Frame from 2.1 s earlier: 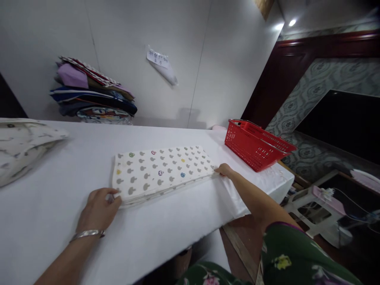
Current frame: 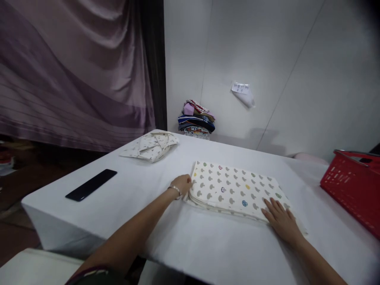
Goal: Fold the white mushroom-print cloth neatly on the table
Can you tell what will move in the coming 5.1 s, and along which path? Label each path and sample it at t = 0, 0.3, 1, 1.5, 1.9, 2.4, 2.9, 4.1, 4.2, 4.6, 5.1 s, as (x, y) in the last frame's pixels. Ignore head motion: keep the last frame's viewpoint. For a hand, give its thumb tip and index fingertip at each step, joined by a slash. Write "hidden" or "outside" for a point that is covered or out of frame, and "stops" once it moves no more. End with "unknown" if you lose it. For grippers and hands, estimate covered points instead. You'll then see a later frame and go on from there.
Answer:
white mushroom-print cloth: (236, 190) (236, 190) (234, 190) (233, 188) (231, 188) (230, 188) (229, 190) (237, 189) stops
left hand: (190, 184)/(190, 183) (192, 167)/(192, 162) (195, 162)/(197, 162) (211, 176)/(208, 168) (210, 177)/(206, 169) (211, 177)/(206, 169) (209, 177)/(206, 169) (208, 183)/(207, 177) (206, 195)/(207, 187) (202, 207)/(203, 194) (204, 205)/(205, 200)
right hand: (267, 213)/(264, 201) (266, 213)/(264, 201) (266, 215)/(265, 202) (265, 209)/(264, 199) (254, 194)/(255, 185) (237, 175)/(241, 170) (251, 176)/(254, 172) (264, 198)/(261, 191) (257, 205)/(254, 195) (252, 210)/(250, 199) (233, 212)/(228, 201)

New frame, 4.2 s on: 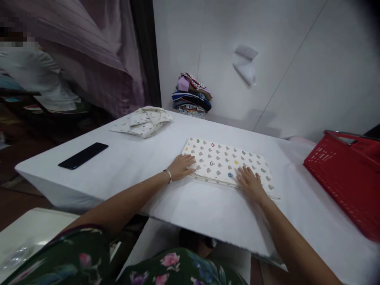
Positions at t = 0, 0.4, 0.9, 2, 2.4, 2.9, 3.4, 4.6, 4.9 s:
left hand: (194, 168)/(195, 161) (189, 177)/(191, 167) (191, 176)/(193, 172) (188, 173)/(192, 170) (191, 173)/(189, 173) (190, 171)/(191, 172) (188, 172)/(191, 172) stops
right hand: (239, 177)/(239, 170) (235, 181)/(234, 173) (216, 182)/(214, 173) (203, 176)/(201, 175) (205, 176)/(200, 176) (201, 177)/(198, 176) (199, 177)/(196, 174) stops

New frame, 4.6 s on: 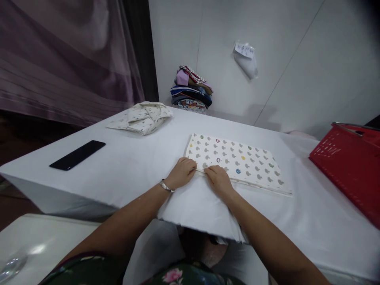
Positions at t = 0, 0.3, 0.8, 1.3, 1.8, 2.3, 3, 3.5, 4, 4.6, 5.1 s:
right hand: (207, 174)/(203, 172) (207, 174)/(203, 172) (208, 172)/(204, 169) (209, 173)/(206, 173) (206, 174)/(205, 174) (208, 174)/(204, 171) (206, 175)/(203, 172) (206, 175)/(202, 172) (205, 174)/(201, 172) (227, 175)/(224, 173) (291, 185)/(290, 190)

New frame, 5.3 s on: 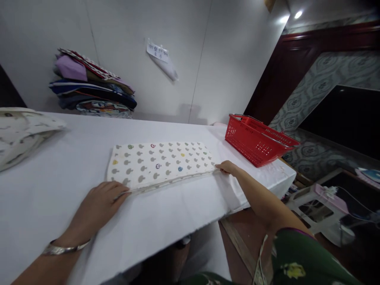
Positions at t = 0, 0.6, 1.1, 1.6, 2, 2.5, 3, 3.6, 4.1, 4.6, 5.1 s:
white mushroom-print cloth: (165, 164) (165, 164) (166, 164) (169, 165) (172, 165) (172, 165) (173, 165) (165, 169) (167, 169) (166, 167) (170, 165)
left hand: (127, 194)/(128, 193) (127, 193)/(128, 192) (125, 193)/(127, 193) (123, 191)/(122, 195) (119, 190)/(117, 197) (119, 169)/(120, 165) (135, 156)/(126, 151) stops
right hand: (215, 166)/(220, 170) (214, 166)/(218, 167) (214, 167)/(220, 168) (216, 168)/(220, 171) (216, 168)/(218, 167) (209, 164)/(208, 158) (193, 166)/(192, 159) (186, 148)/(189, 144) (158, 149)/(160, 142) unknown

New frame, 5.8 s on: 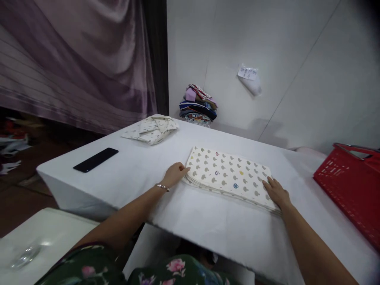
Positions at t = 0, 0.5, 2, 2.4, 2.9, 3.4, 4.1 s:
white mushroom-print cloth: (229, 174) (230, 175) (223, 170) (223, 170) (226, 172) (211, 170) (200, 171)
left hand: (189, 167)/(184, 171) (187, 173)/(184, 176) (277, 204)/(268, 185) (265, 190)/(267, 186) (260, 188)/(261, 180) (207, 174)/(206, 169) (188, 171)/(191, 170)
right hand: (265, 183)/(265, 178) (274, 191)/(279, 189) unknown

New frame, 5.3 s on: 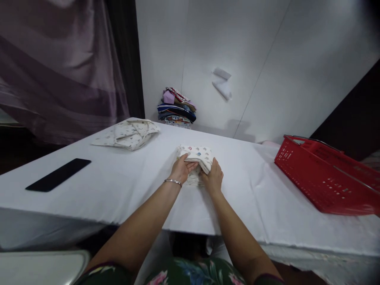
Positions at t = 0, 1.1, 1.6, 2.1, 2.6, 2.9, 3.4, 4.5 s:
white mushroom-print cloth: (195, 160) (198, 160) (197, 164) (196, 166) (198, 164) (195, 165) (197, 167) (196, 172)
left hand: (188, 154)/(191, 154) (190, 155)/(193, 155) (184, 170)/(183, 169) (183, 172)/(181, 174) (188, 163)/(186, 162) (181, 174)/(178, 172) (181, 177)/(178, 177) (178, 171)/(178, 173)
right hand: (204, 172)/(214, 159) (208, 186)/(204, 180) (209, 196)/(203, 187) (217, 184)/(220, 175) (216, 181)/(217, 172) (216, 184)/(217, 172) (217, 185)/(216, 174) (187, 153)/(187, 149)

